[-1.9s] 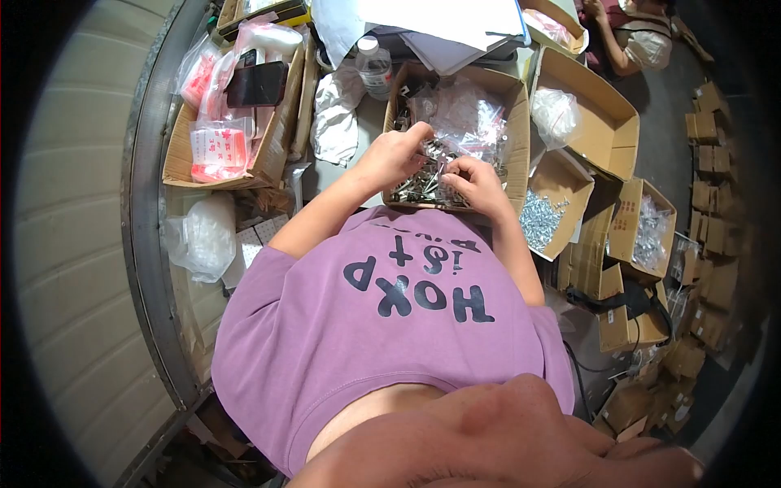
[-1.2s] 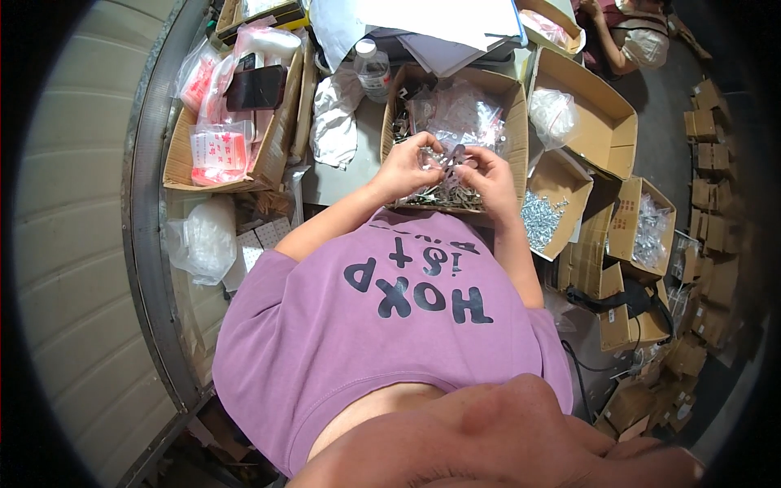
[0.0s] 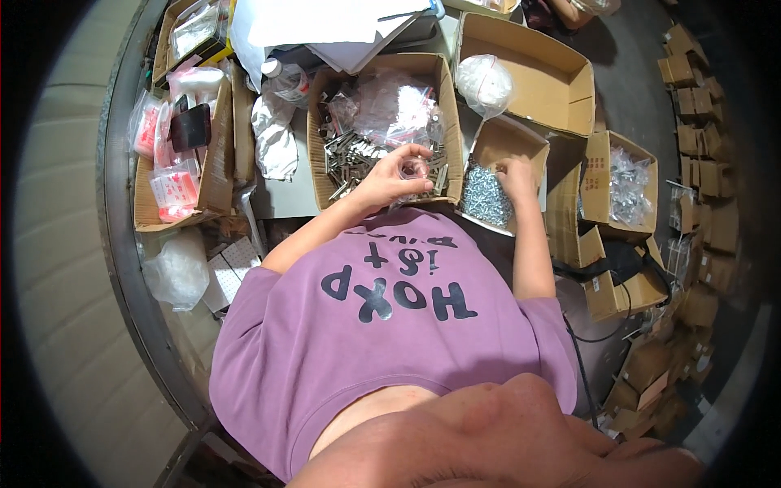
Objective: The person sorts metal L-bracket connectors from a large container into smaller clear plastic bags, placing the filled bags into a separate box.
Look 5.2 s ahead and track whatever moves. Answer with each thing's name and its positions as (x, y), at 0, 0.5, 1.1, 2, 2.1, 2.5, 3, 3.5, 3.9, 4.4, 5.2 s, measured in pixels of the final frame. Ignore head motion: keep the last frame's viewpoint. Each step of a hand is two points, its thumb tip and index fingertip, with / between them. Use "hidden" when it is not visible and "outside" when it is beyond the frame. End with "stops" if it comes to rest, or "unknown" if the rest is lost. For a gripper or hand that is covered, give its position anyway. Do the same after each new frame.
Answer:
small clear zip bag: (414, 170) (436, 171) (464, 176) (448, 167) (451, 167) (454, 171) (456, 181) (447, 182) (442, 173) (569, 150) (627, 176)
left hand: (431, 187)/(432, 156) (457, 187)/(454, 159) (480, 195)/(477, 164) (471, 184)/(464, 154) (473, 185)/(466, 154) (471, 185)/(468, 149) (451, 170)/(449, 168) (441, 172)/(440, 168) (428, 163)/(430, 162) (396, 144)/(405, 127) (381, 118)/(381, 108)
right hand: (500, 170)/(500, 164) (497, 164)/(498, 161) (486, 121)/(483, 114) (493, 86)/(492, 76) (495, 89)/(494, 79) (474, 171)/(469, 159) (466, 173)/(468, 165) (460, 178)/(465, 172) (464, 180)/(471, 175) (584, 168)/(586, 171) (638, 194)/(640, 194)

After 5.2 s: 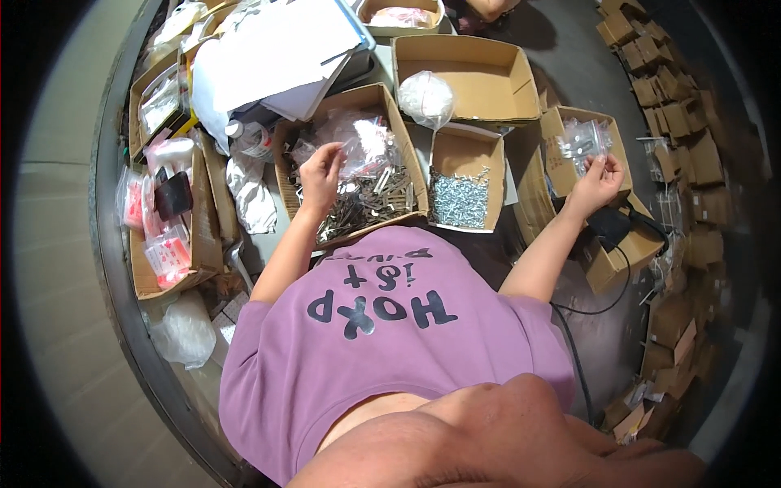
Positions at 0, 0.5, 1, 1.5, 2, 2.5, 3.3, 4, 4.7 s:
small clear zip bag: (355, 151) (375, 167) (348, 189) (305, 184) (309, 187) (328, 206) (368, 202) (369, 200) (376, 198)
left hand: (342, 154)/(340, 145) (363, 177)/(360, 171) (353, 194)/(348, 168) (323, 192)/(305, 167) (324, 195)/(307, 171) (336, 198)/(327, 170) (378, 218)/(375, 187) (387, 214)/(381, 187) (393, 211)/(388, 186)
right hand: (600, 155)/(603, 155) (401, 177)/(398, 165) (364, 207)/(351, 197) (368, 201)/(361, 202) (362, 201)/(363, 200) (375, 182)/(372, 181) (383, 201)/(366, 191) (466, 177)/(466, 173) (467, 164)/(462, 161)

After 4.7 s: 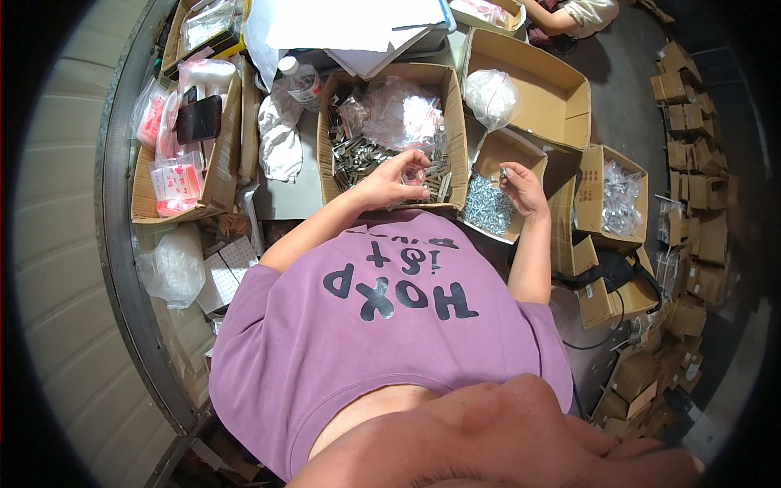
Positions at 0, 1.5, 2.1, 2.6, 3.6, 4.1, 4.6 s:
small clear zip bag: (414, 178) (409, 173) (416, 171) (415, 170) (410, 170) (421, 178) (429, 174)
left hand: (428, 196)/(429, 169) (425, 191)/(425, 163) (429, 192)/(431, 165) (430, 189)/(430, 162) (427, 188)/(425, 163) (434, 194)/(439, 162) (422, 167)/(423, 165)
right hand: (505, 171)/(500, 166) (494, 97)/(498, 96) (487, 98)/(492, 91) (506, 106)/(506, 103) (501, 131)/(505, 124) (435, 183)/(430, 170) (438, 176)/(442, 170)

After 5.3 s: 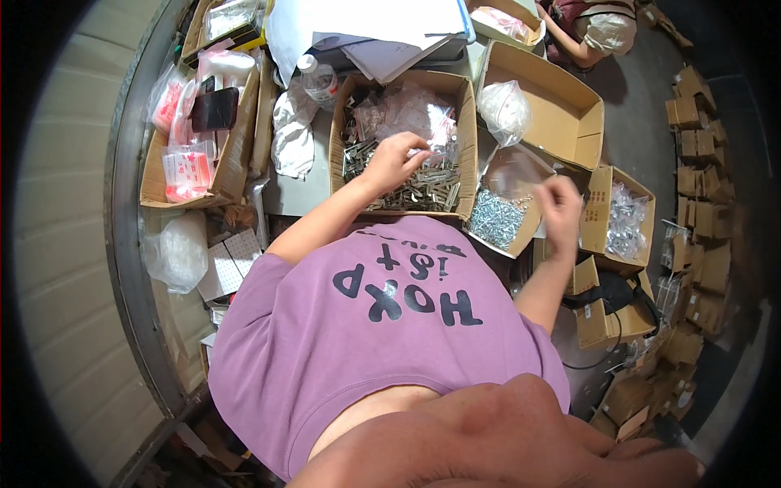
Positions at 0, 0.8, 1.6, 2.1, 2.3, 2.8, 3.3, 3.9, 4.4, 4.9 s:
small clear zip bag: (428, 151) (426, 169) (425, 153) (422, 161) (418, 160) (395, 153) (396, 158) (412, 172) (424, 173) (427, 173)
metal L-brackets: hidden hidden hidden hidden hidden hidden (414, 154) (411, 170) (434, 165) (453, 142)
left hand: (427, 157)/(424, 149) (425, 160)/(425, 159) (403, 147)/(403, 145) (418, 167)/(417, 156) (416, 168)/(422, 141) (402, 167)/(393, 146) (400, 177)/(397, 154) (422, 180)/(423, 160) (420, 182)/(420, 171) (422, 176)/(418, 169)
right hand: (540, 190)/(545, 194) (431, 169)/(436, 141) (453, 163)/(456, 161) (430, 174)/(429, 161) (425, 190)/(418, 175) (415, 201)/(406, 193) (423, 160)/(419, 153) (423, 182)/(411, 170) (448, 160)/(446, 153) (475, 151)/(472, 141)

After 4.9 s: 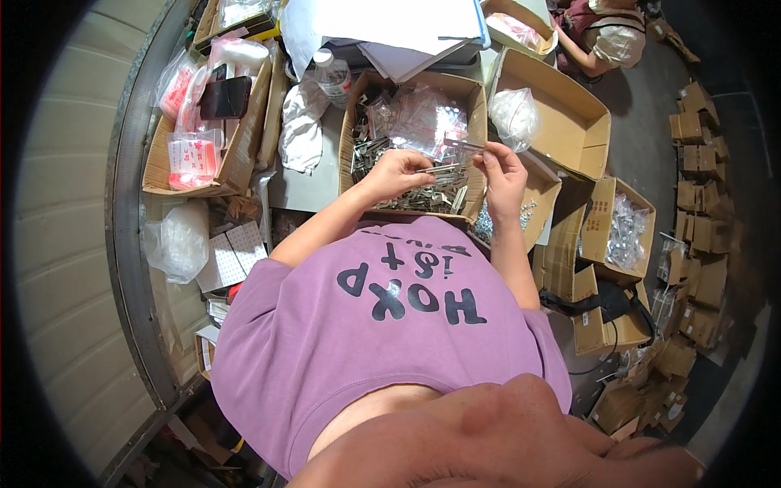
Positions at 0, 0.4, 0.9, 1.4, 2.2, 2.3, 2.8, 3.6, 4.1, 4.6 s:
metal L-brackets: (464, 145) (452, 166) (457, 159) hidden hidden hidden hidden hidden hidden hidden
left hand: (431, 177)/(427, 170) (432, 180)/(432, 178) (437, 189)/(440, 157) (437, 193)/(447, 165) (444, 197)/(455, 170) stops
right hand: (485, 155)/(482, 146) (469, 170)/(463, 163) (474, 167)/(477, 161) (479, 175)/(482, 171) (512, 191)/(514, 188) (515, 191)/(517, 188) (508, 200)/(509, 193) (507, 193)/(507, 189) (474, 165)/(472, 155) (504, 117)/(514, 115)

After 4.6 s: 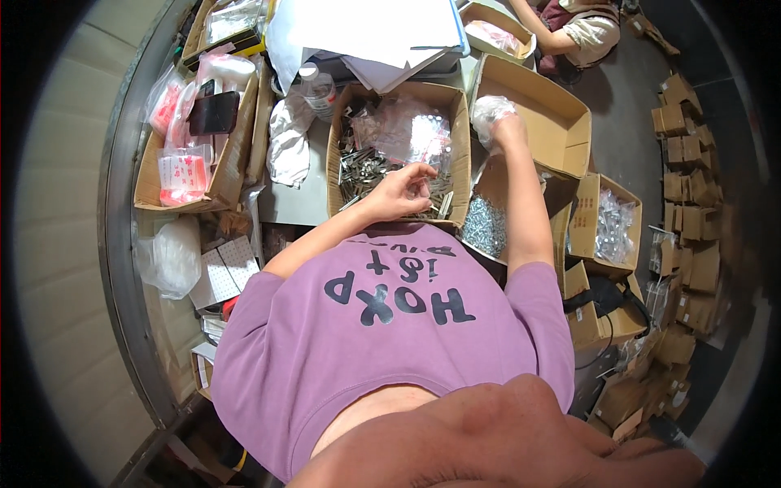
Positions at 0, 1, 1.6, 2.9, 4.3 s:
small clear zip bag: (420, 188) (427, 184) (444, 187) hidden hidden
small clear zip bag: hidden hidden hidden (424, 166) (405, 177)
left hand: (428, 203)/(435, 177) (429, 198)/(436, 170) (435, 178)/(433, 176) (417, 168)/(416, 165) (394, 184)/(393, 174)
right hand: (485, 122)/(495, 120) (438, 198)/(439, 190) (456, 195)/(460, 192) (441, 174)/(443, 166) (428, 198)/(434, 192)

